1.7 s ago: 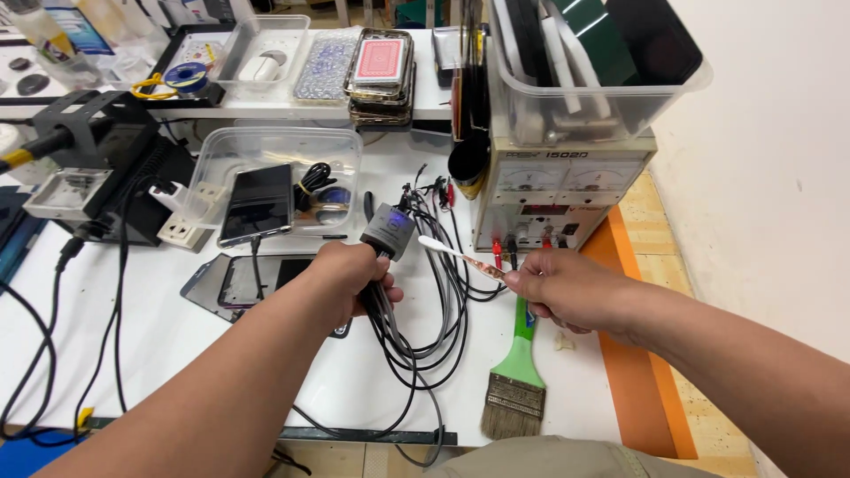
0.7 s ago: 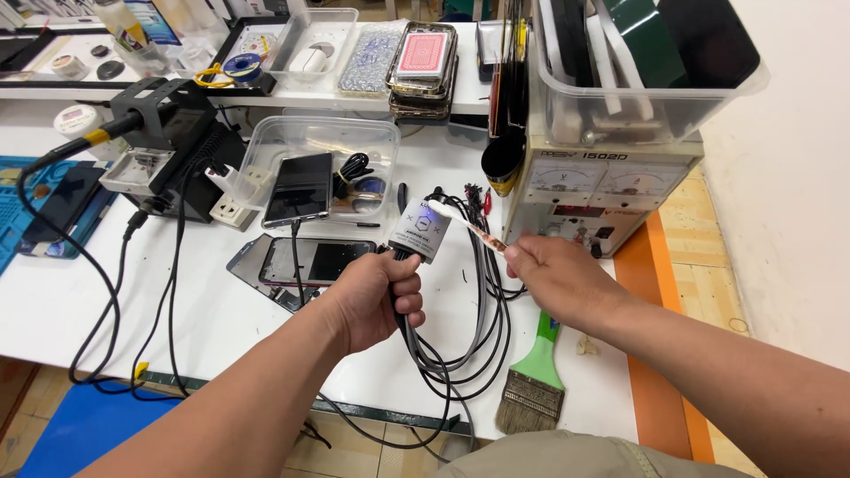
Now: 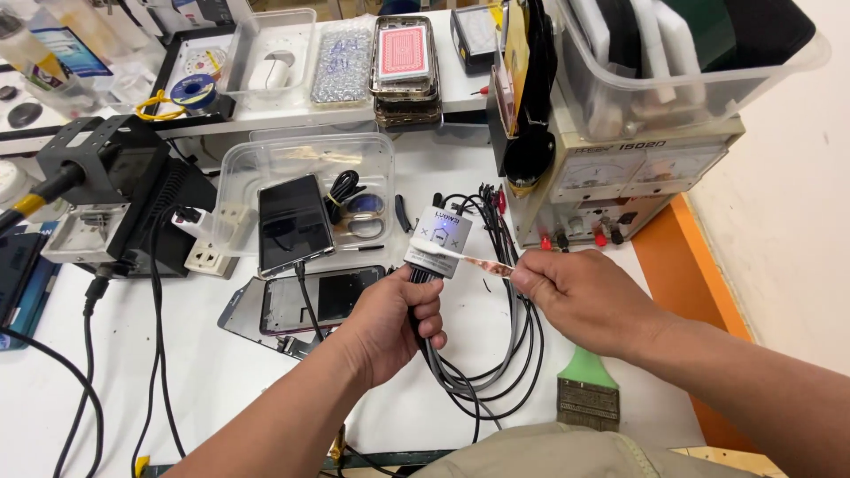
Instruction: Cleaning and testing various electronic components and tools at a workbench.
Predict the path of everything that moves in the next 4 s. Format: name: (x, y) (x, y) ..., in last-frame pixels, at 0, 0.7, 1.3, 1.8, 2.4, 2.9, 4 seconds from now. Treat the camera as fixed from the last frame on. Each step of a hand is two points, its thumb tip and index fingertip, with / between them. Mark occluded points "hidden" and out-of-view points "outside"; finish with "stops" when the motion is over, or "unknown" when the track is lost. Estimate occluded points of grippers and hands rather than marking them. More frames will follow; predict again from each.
white toothbrush with red-patterned handle: (481, 264) (489, 252) (487, 267) (502, 238) (535, 248) (546, 254) (516, 232)
right hand: (520, 265)/(538, 284) (517, 262)/(535, 279) (520, 273)/(540, 287) (534, 257)/(550, 274) (564, 269)/(580, 283) (579, 267)/(594, 283) (540, 258)/(557, 265)

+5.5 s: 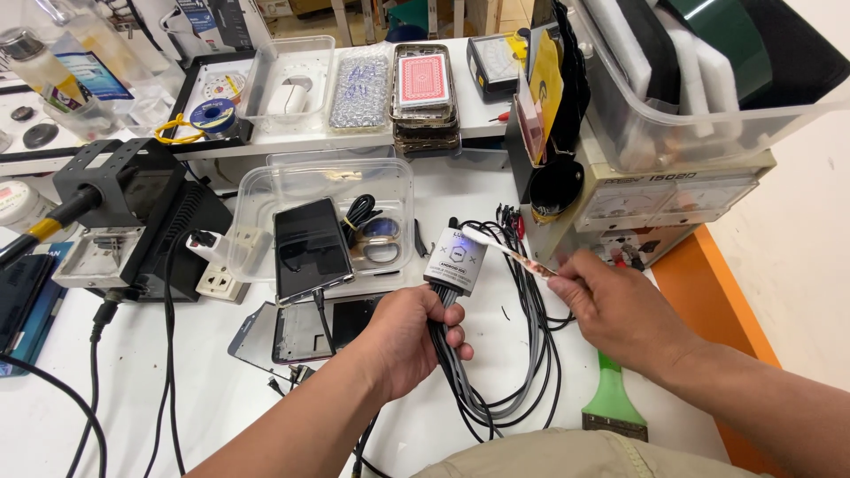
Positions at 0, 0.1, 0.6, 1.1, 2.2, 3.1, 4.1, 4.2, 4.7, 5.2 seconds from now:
white toothbrush with red-patterned handle: (522, 259) (505, 293) (512, 290) (539, 259) (527, 278) (499, 286) (498, 274) (531, 252) (494, 285) (503, 304)
right hand: (538, 292)/(557, 293) (537, 304)/(553, 302) (549, 305)/(567, 301) (556, 292)/(576, 294) (560, 299)/(565, 290) (542, 300)/(554, 293) (540, 295)/(555, 288) (551, 281)/(570, 280) (535, 301)/(547, 289) (542, 319)/(556, 317)

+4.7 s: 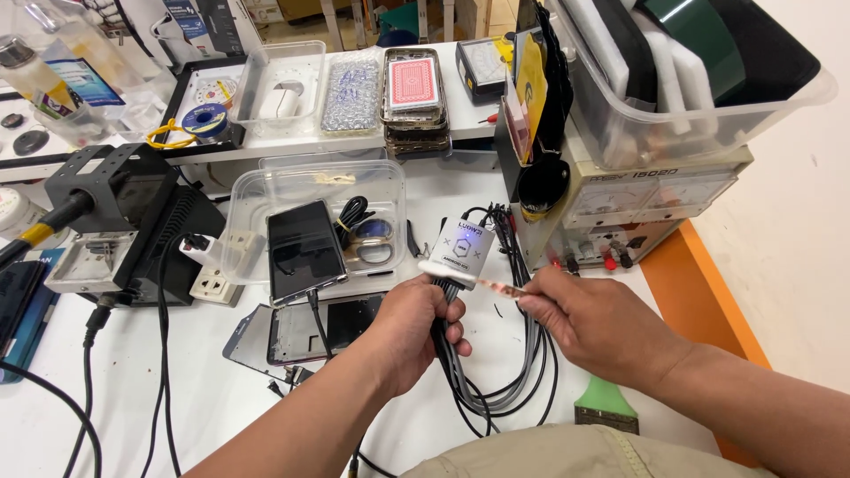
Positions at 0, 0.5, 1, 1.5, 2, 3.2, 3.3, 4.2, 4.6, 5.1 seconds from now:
grey power boot box with cable bundle: (460, 252) (449, 258) (451, 265) (453, 265) (449, 264) (451, 280) (448, 278) (443, 272) (457, 274) (457, 273)
white toothbrush with red-patterned handle: (489, 284) (498, 303) (499, 298) (497, 297) (496, 300) (526, 260) (547, 271) (568, 285) (516, 261) (544, 276)
left hand: (442, 308)/(457, 287) (439, 314)/(449, 295) (439, 320)/(449, 302) (442, 322)/(452, 301) (439, 318)/(449, 301) (446, 293)/(452, 307) (445, 294)/(452, 306) (443, 287)/(450, 300) (453, 290)/(455, 311) (455, 287)/(457, 309)
right hand: (530, 299)/(541, 287) (537, 317)/(550, 315) (541, 307)/(551, 304) (537, 305)/(550, 304) (539, 307)/(552, 304) (568, 277)/(577, 291) (596, 287)/(596, 298) (605, 294)/(606, 326) (552, 274)/(557, 302) (583, 296)/(580, 316)

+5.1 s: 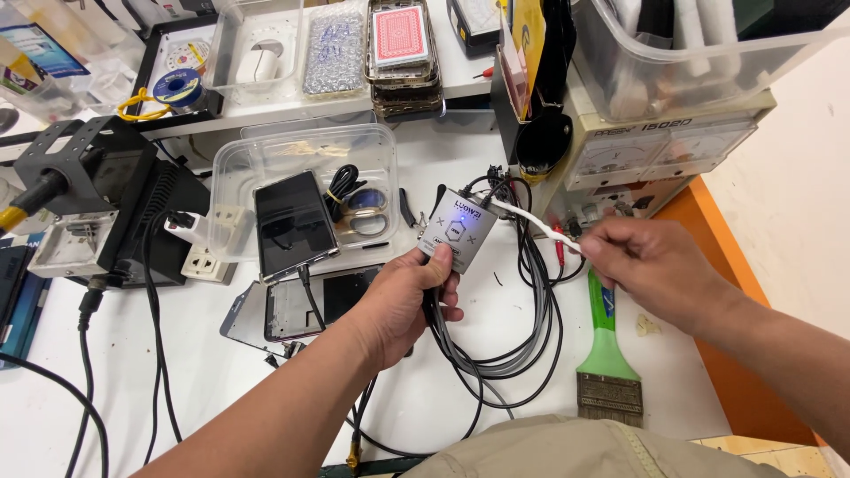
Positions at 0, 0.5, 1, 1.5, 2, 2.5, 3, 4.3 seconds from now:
grey power boot box with cable bundle: (456, 231) (449, 224) (447, 223) (447, 223) (467, 211) (473, 216) stops
white toothbrush with red-patterned handle: (546, 230) (583, 251) (536, 218) (526, 212) (536, 196) (543, 213) (523, 238) (514, 260)
left hand: (453, 245)/(456, 268) (451, 243)/(454, 262) (452, 246)/(452, 254) (453, 245)/(446, 249) (472, 244)/(456, 263) (476, 247)/(461, 263) (473, 249)/(458, 263) (471, 255)/(455, 271)
right hand: (587, 248)/(584, 269) (619, 268)/(620, 284) (563, 244)/(567, 256) (558, 223)/(563, 246) (568, 229)/(574, 228) (577, 256)/(569, 246) (578, 267)/(569, 256) (568, 289)/(561, 271)

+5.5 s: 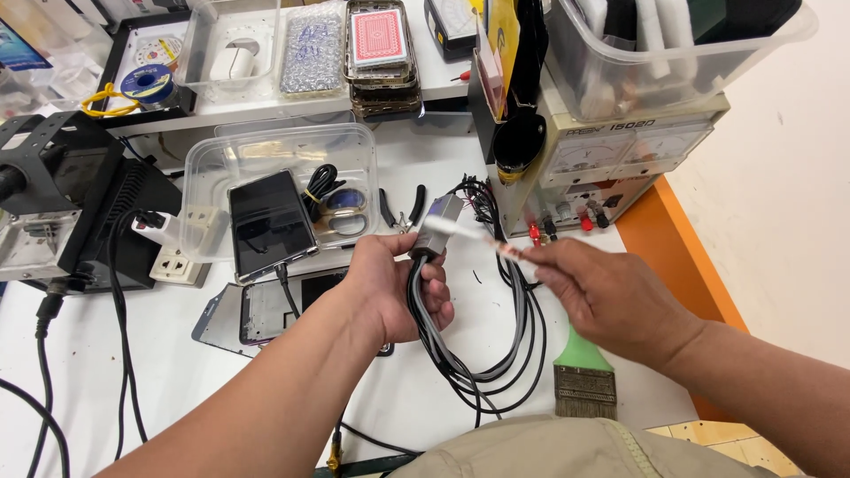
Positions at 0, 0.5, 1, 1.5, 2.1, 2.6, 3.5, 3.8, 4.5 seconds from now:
white toothbrush with red-patterned handle: (499, 247) (483, 250) (507, 213) (496, 227) (481, 243) (480, 247) (509, 211) (522, 220) (513, 236)
left hand: (415, 237)/(436, 255) (410, 245)/(420, 256) (409, 250)/(416, 260) (407, 249)/(415, 263) (406, 248)/(416, 262) (408, 247)/(417, 261) (454, 218)/(420, 251) (454, 235)/(408, 250) (454, 228)/(428, 280)
right hand: (538, 276)/(531, 256) (528, 262)/(525, 243) (537, 239)/(535, 230) (539, 239)/(527, 230) (531, 248)/(520, 237) (536, 256)/(523, 243) (544, 240)/(536, 238) (558, 248)/(553, 250) (540, 265)/(544, 269)

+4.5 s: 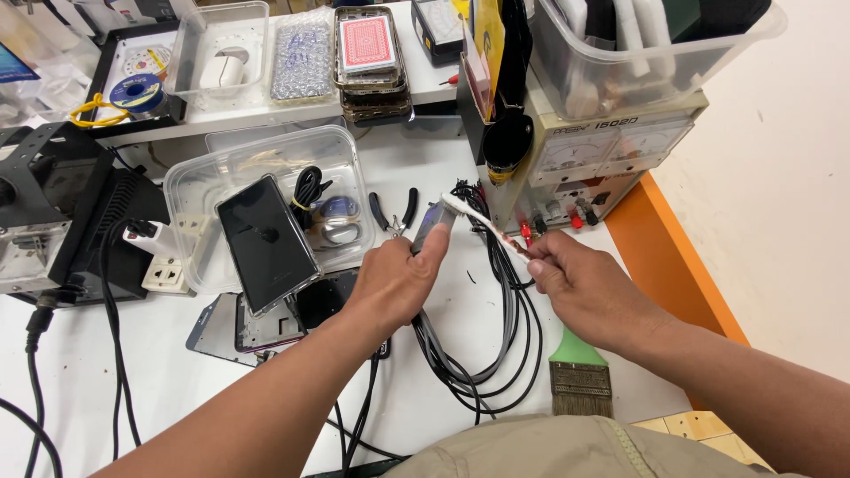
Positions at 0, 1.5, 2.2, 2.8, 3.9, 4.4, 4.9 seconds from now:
grey power boot box with cable bundle: (433, 227) (417, 230) (422, 222) (415, 237) (416, 227) (438, 257) (429, 258)
white toothbrush with red-patterned handle: (499, 234) (501, 228) (477, 235) (502, 245) (536, 256) (624, 288) (666, 350)
left hand: (441, 227)/(418, 280) (392, 218)/(431, 263) (396, 208)/(439, 260) (436, 252)/(412, 268) (424, 258)/(423, 265) (447, 314)/(406, 275) (529, 381)/(510, 372)
right hand: (527, 261)/(531, 265) (534, 247)/(533, 244) (519, 255)/(517, 251) (533, 264)/(539, 268) (567, 273)/(574, 278) (659, 321)/(660, 326) (711, 386)/(702, 391)

